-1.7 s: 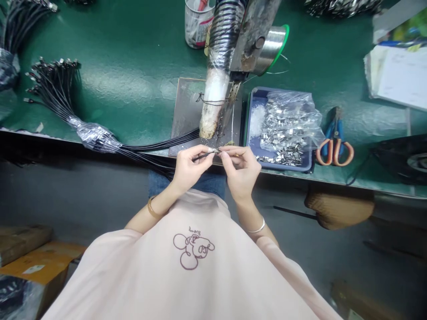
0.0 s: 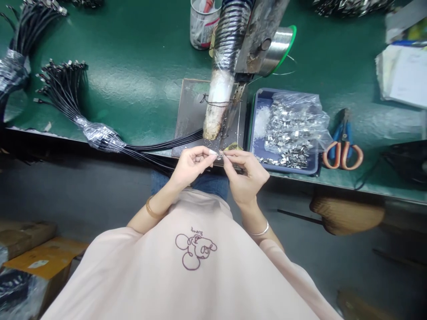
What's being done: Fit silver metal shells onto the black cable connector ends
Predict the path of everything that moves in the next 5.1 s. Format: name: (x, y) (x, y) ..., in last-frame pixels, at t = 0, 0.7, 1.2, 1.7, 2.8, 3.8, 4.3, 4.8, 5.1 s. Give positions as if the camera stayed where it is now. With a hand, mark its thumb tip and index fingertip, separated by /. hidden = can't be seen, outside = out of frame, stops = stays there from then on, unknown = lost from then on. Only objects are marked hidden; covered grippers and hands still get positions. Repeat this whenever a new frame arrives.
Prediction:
black cable with connector: hidden hidden hidden hidden hidden (199, 138) (221, 180) (206, 159) (207, 159)
piece of solder wire: (237, 131) (238, 129) (237, 130) (238, 127) (238, 127) (274, 99) (248, 128) (232, 132) (230, 132)
silver metal shell: hidden hidden hidden hidden hidden hidden (260, 155) (219, 156) (220, 156)
left hand: (224, 156)/(215, 160) (221, 156)/(215, 155) (219, 155)/(214, 158) (216, 152)/(214, 157) (214, 152)/(213, 157) (200, 137)/(204, 136) (223, 178)/(225, 178) (221, 160)/(215, 161) (222, 160)/(216, 163)
right hand: (225, 156)/(222, 161) (224, 156)/(221, 160) (223, 157)/(219, 160) (223, 155)/(222, 159) (221, 155)/(222, 161) (277, 155)/(282, 156) (263, 151)/(267, 158) (222, 158)/(220, 161) (222, 159)/(219, 162)

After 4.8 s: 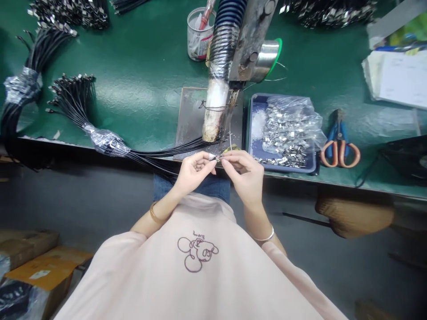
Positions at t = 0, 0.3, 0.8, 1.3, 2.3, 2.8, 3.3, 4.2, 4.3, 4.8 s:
black cable with connector: (206, 161) (208, 161) (210, 167) (207, 162) (207, 156) (207, 151) (207, 151) (207, 153) stops
left hand: (221, 161)/(215, 163) (222, 162)/(217, 165) (219, 165)/(220, 172) (224, 162)/(216, 167) (225, 157)/(217, 161) (224, 151)/(218, 155) (220, 152)/(217, 155) (218, 154)/(217, 157) stops
right hand: (222, 160)/(220, 163) (222, 161)/(219, 164) (223, 164)/(221, 168) (232, 161)/(228, 162) (224, 161)/(223, 165) (224, 158)/(221, 162) (223, 158)/(221, 163) (223, 159)/(221, 165) (222, 159)/(221, 165) (222, 156)/(220, 160)

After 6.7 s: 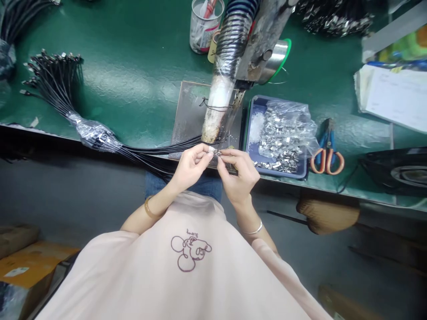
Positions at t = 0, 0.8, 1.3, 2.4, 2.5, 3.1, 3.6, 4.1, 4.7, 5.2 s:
black cable with connector: (204, 153) (205, 158) (211, 173) (207, 165) (207, 167) (205, 160) stops
piece of solder wire: (232, 133) hidden hidden (232, 135) (231, 136) (238, 144) (237, 135) stops
silver metal shell: (217, 152) (218, 160) (224, 177) hidden hidden hidden hidden hidden hidden hidden
silver metal shell: hidden hidden hidden (222, 160) (220, 162) (218, 158) (218, 154) stops
left hand: (221, 153)/(213, 157) (223, 158)/(214, 166) (231, 182)/(217, 182) (215, 166)/(209, 173) (215, 166)/(209, 174) (219, 163)/(215, 163) (216, 156)/(215, 161) (215, 154)/(215, 159) stops
right hand: (220, 157)/(218, 162) (236, 162)/(235, 167) (251, 145)/(255, 151) (222, 159)/(220, 169) (221, 160)/(222, 172) (243, 159)/(243, 161) (221, 159)/(218, 163) (220, 157)/(218, 162) (220, 157)/(217, 162) (220, 160)/(219, 166)

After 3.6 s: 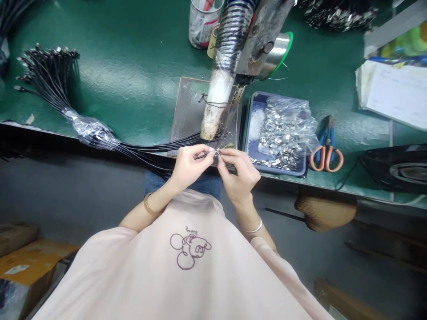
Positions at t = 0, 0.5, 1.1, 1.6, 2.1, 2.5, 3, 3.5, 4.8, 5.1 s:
black cable with connector: (204, 155) (202, 154) (202, 155) (202, 156) (203, 157) (200, 181) hidden hidden hidden hidden
black cable with connector: hidden hidden hidden hidden hidden hidden (194, 134) (196, 135) (202, 160) (202, 160)
piece of solder wire: (236, 132) (234, 130) (234, 131) (236, 130) (235, 131) (289, 151) (264, 104) (263, 100) (230, 137) (228, 135)
silver metal shell: (217, 151) (216, 150) (215, 150) (216, 152) (216, 153) (210, 184) hidden hidden hidden hidden
left hand: (215, 154)/(214, 158) (214, 151)/(214, 157) (212, 154)/(214, 157) (212, 154)/(214, 156) (213, 156)/(210, 160) (210, 182)/(205, 183) (192, 139)/(194, 140) (194, 142)/(194, 144) (219, 161)/(213, 162) (221, 162)/(212, 164)
right hand: (220, 157)/(217, 161) (219, 155)/(217, 159) (219, 155)/(216, 160) (219, 158)/(218, 163) (219, 157)/(216, 162) (297, 167)/(302, 161) (262, 155)/(273, 162) (258, 153)/(263, 158) (219, 161)/(216, 165) (220, 158)/(218, 159)

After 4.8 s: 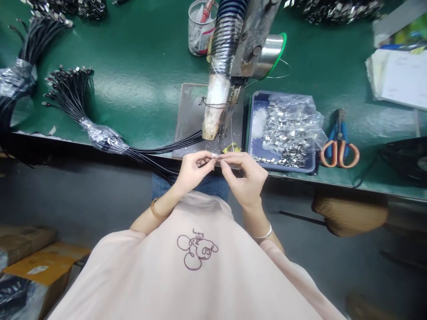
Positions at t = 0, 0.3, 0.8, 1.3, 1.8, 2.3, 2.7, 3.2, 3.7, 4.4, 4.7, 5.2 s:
black cable with connector: (206, 160) (206, 160) (206, 161) (208, 164) (207, 159) (207, 157) (208, 158) (208, 157) (208, 154) stops
silver metal shell: (219, 158) (220, 157) (220, 158) (219, 165) (220, 161) (221, 159) (221, 159) (221, 156) (220, 154) (221, 150) stops
left hand: (223, 160)/(217, 162) (224, 161)/(216, 163) (224, 161)/(217, 166) (222, 161)/(215, 173) (224, 160)/(216, 161) (224, 158)/(213, 162) (219, 160)/(213, 163) (223, 157)/(217, 162) (222, 155)/(217, 159) (221, 150)/(219, 153) stops
right hand: (223, 160)/(219, 165) (223, 157)/(222, 159) (224, 157)/(224, 160) (222, 164)/(219, 168) (226, 166)/(223, 167) (231, 162)/(230, 164) (231, 161)/(229, 164) (227, 160)/(226, 162) (224, 160)/(221, 163) (223, 155)/(221, 159) (223, 157)/(220, 162) (223, 155)/(219, 158)

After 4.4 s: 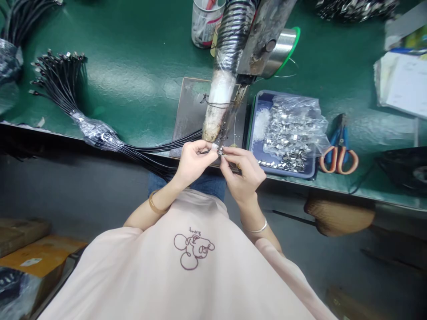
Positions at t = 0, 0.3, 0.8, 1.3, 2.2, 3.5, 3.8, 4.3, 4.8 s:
black cable with connector: (206, 150) (206, 150) (207, 153) (206, 155) (205, 155) (209, 191) (209, 166) stops
piece of solder wire: (235, 132) (237, 132) (233, 132) (233, 133) (236, 134) (256, 110) (254, 113) (238, 132) (237, 132)
silver metal shell: (220, 151) (219, 151) (220, 151) (219, 155) (218, 153) (221, 199) (222, 167) hidden hidden
silver metal shell: hidden hidden hidden hidden hidden hidden (263, 143) (225, 157) (226, 156)
left hand: (220, 151)/(218, 154) (217, 152)/(218, 154) (217, 153)/(217, 156) (217, 156)/(215, 159) (223, 156)/(215, 157) (224, 207)/(212, 202) (227, 167)/(216, 176) (219, 164)/(212, 168) (218, 164)/(211, 170)
right hand: (223, 156)/(220, 160) (222, 159)/(219, 164) (222, 157)/(218, 160) (221, 159)/(220, 164) (222, 159)/(219, 163) (258, 144)/(260, 148) (260, 145)/(264, 149) (227, 157)/(222, 163) (226, 157)/(222, 165)

